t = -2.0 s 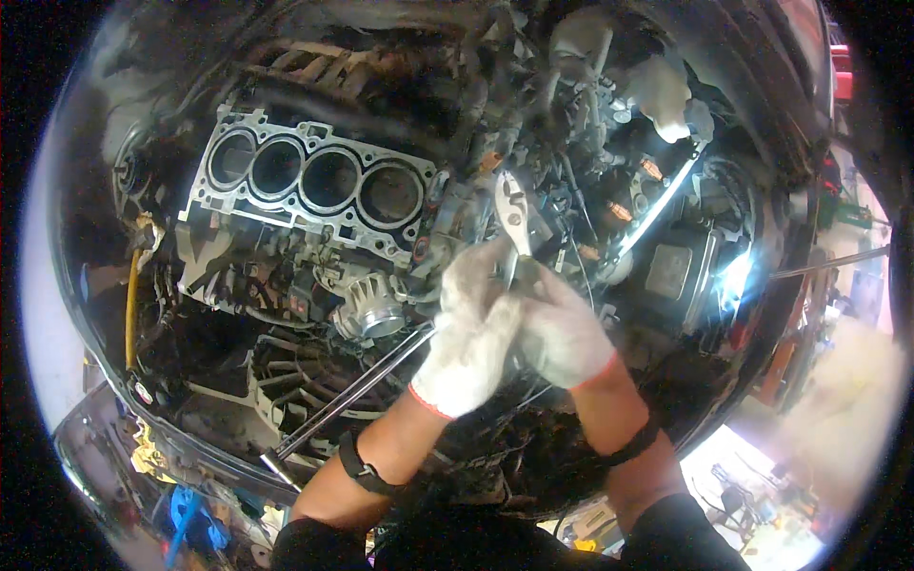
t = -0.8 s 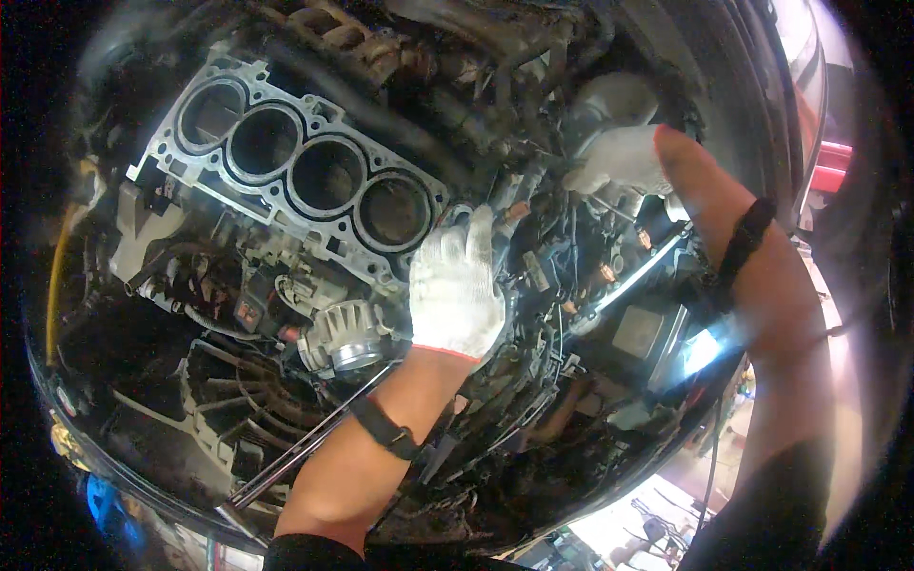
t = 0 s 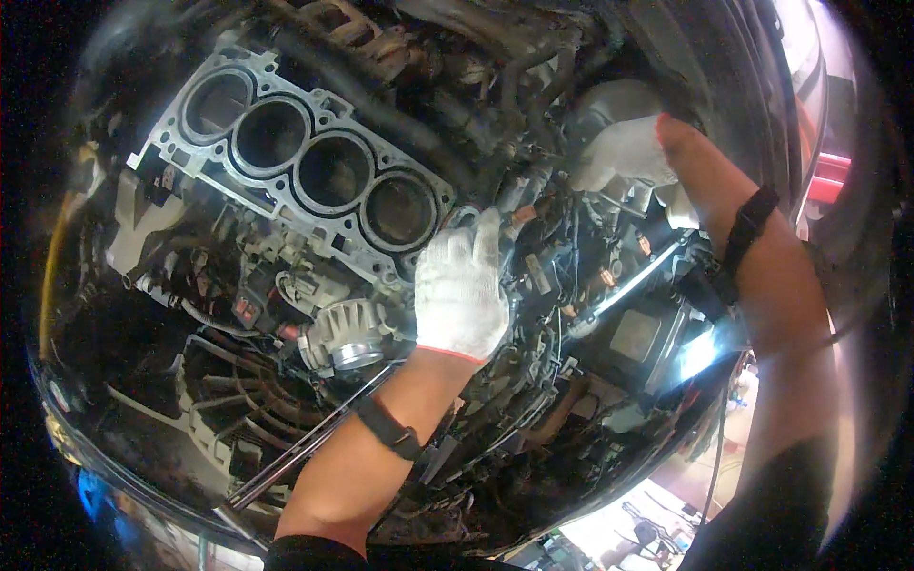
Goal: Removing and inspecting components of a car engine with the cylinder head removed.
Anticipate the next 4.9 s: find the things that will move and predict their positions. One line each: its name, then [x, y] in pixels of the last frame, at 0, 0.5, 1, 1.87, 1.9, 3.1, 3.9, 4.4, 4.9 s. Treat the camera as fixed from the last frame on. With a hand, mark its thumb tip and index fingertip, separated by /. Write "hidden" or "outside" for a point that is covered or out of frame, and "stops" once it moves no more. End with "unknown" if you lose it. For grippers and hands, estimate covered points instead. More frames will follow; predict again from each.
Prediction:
slip-joint pliers: [597, 193] [590, 190] [559, 194] [587, 195] [587, 195] [563, 226] [529, 236] [549, 228] [551, 214]
right hand: [588, 187]/[587, 188] [576, 182]/[579, 187] [552, 180]/[568, 201] [572, 178]/[577, 193] [572, 177]/[578, 191] [567, 228]/[566, 223] [535, 201]/[516, 198] [547, 206]/[530, 213] [563, 233]/[545, 227]

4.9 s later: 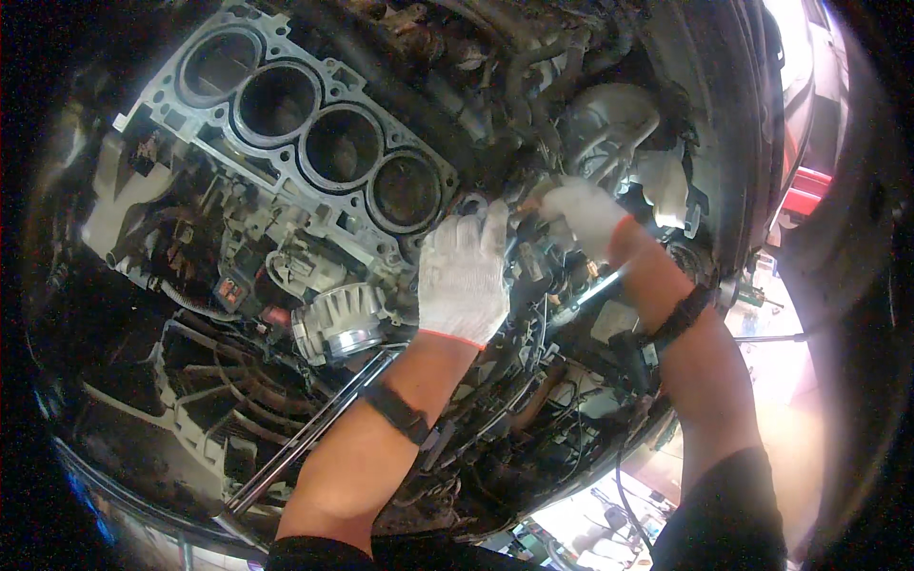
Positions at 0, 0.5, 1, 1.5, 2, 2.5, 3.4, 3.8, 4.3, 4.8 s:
slip-joint pliers: [546, 204] [560, 197] [577, 188] [540, 190] [564, 184] [571, 193] [587, 184] [588, 32] hidden hidden
thin bent metal tube with rubber hose: hidden [549, 150] hidden hidden hidden [546, 161] hidden hidden [532, 128] [533, 134]
left hand: [493, 260]/[496, 202] [494, 260]/[498, 202] [492, 259]/[495, 205] [490, 261]/[494, 202] [488, 264]/[490, 203] [490, 263]/[492, 205] [558, 175]/[561, 163] [591, 71]/[574, 75] [540, 81]/[527, 73] [539, 86]/[530, 76]
right hand: [556, 223]/[538, 216] [535, 186]/[524, 181] [575, 166]/[582, 175] [534, 168]/[535, 174] [558, 155]/[564, 174] [578, 176]/[562, 182] [631, 180]/[602, 170] [589, 193]/[597, 157] [576, 159]/[572, 154] [572, 126]/[579, 117]

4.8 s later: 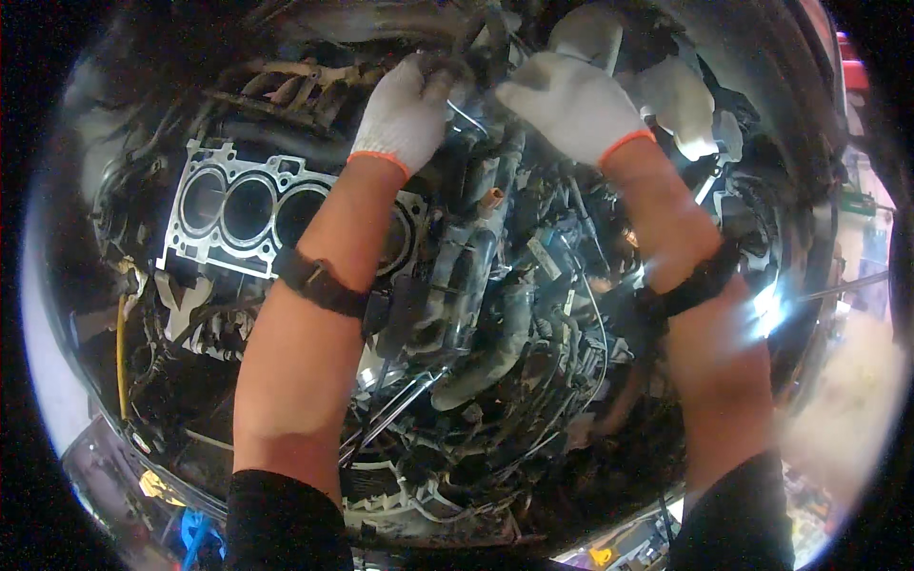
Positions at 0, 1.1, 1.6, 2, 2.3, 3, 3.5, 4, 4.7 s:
thin bent metal tube with rubber hose: [477, 124] hidden [535, 130] [432, 126] [521, 112] [802, 415] [776, 348] [771, 358] hidden
coolant outlet housing with orange sensor: [473, 243] [473, 243] [473, 243] [473, 243] [473, 243] [473, 243] [473, 243] [473, 243] [504, 225]
left hand: [449, 76]/[446, 67] [522, 116]/[511, 91] [513, 246]/[483, 199] [502, 243]/[487, 206] [490, 244]/[460, 197] [494, 239]/[459, 189] [494, 235]/[464, 188] [498, 241]/[464, 194] [485, 208]/[461, 190]
right hand: [504, 95]/[528, 77] [526, 75]/[558, 84] [520, 62]/[539, 67] [447, 91]/[467, 85] [628, 173]/[648, 167] [813, 487]/[820, 485] [757, 388]/[762, 384] [762, 388]/[770, 382] [456, 249]/[456, 211]

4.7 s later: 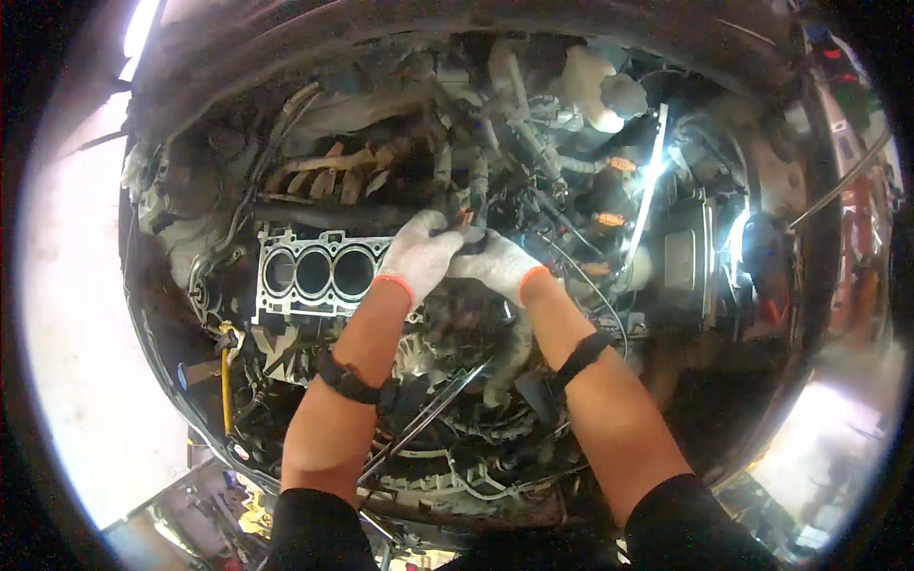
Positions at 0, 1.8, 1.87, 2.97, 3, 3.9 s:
coolant outlet housing with orange sensor: [468, 240] [451, 257] [446, 258] [456, 257] [457, 257] [407, 338]
left hand: [458, 232]/[448, 224] [493, 155]/[458, 151] [485, 157]/[455, 153] [456, 150]/[443, 150] [451, 148]/[438, 148] [391, 352]/[373, 321]
right hand: [446, 266]/[455, 239] [439, 288]/[475, 255] [433, 291]/[468, 257] [440, 279]/[459, 248] [437, 285]/[456, 252] [410, 379]/[433, 316]

